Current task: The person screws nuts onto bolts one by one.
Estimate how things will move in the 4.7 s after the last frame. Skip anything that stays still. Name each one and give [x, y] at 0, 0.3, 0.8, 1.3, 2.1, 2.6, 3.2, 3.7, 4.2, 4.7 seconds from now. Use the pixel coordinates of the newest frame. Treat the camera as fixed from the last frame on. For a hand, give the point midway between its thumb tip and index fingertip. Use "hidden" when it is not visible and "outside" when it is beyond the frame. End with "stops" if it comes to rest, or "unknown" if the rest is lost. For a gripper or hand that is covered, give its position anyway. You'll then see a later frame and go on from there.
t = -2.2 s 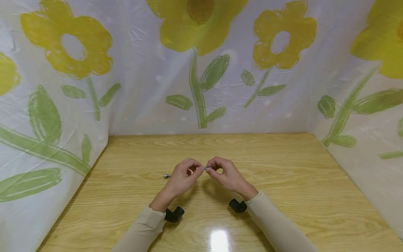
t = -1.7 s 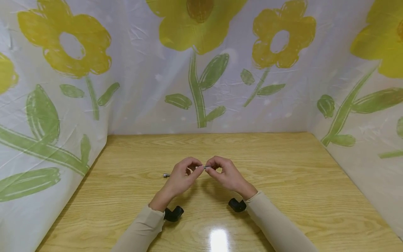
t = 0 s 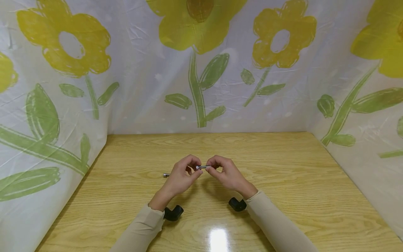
silver bolt: [203, 167] [204, 167] [203, 166] [203, 167] [203, 167] [202, 168] [197, 170] [183, 171] [172, 176] [169, 181]
small silver nut: [200, 167] hidden hidden hidden [200, 167] [199, 168] [194, 171] [180, 172] [169, 176] [165, 181]
left hand: [199, 168] [198, 168] [199, 168] [198, 168] [199, 168] [197, 169] [191, 173] [177, 175] [165, 179] [162, 183]
right hand: [203, 168] [202, 168] [203, 168] [202, 168] [202, 168] [202, 168] [197, 171] [184, 173] [172, 177] [169, 181]

